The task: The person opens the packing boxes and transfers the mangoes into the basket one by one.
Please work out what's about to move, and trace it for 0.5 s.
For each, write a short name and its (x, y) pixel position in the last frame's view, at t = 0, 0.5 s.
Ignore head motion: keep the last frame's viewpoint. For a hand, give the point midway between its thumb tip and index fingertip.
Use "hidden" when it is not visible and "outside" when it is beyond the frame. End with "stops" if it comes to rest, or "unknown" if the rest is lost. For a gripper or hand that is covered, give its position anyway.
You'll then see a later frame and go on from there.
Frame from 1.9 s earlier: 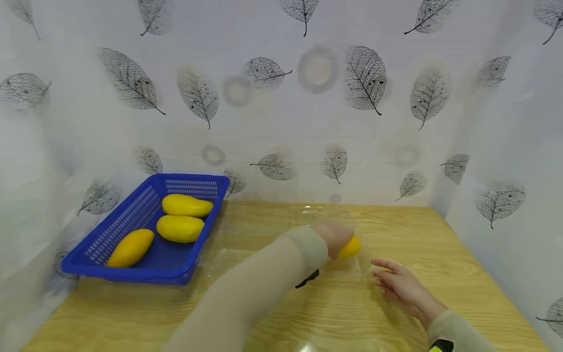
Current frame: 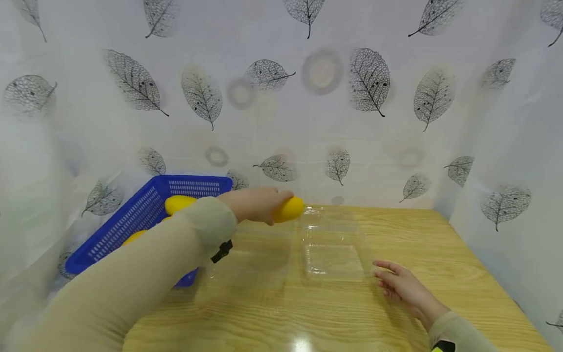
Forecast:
yellow mango: (287, 208) (257, 198)
left hand: (285, 212) (256, 200)

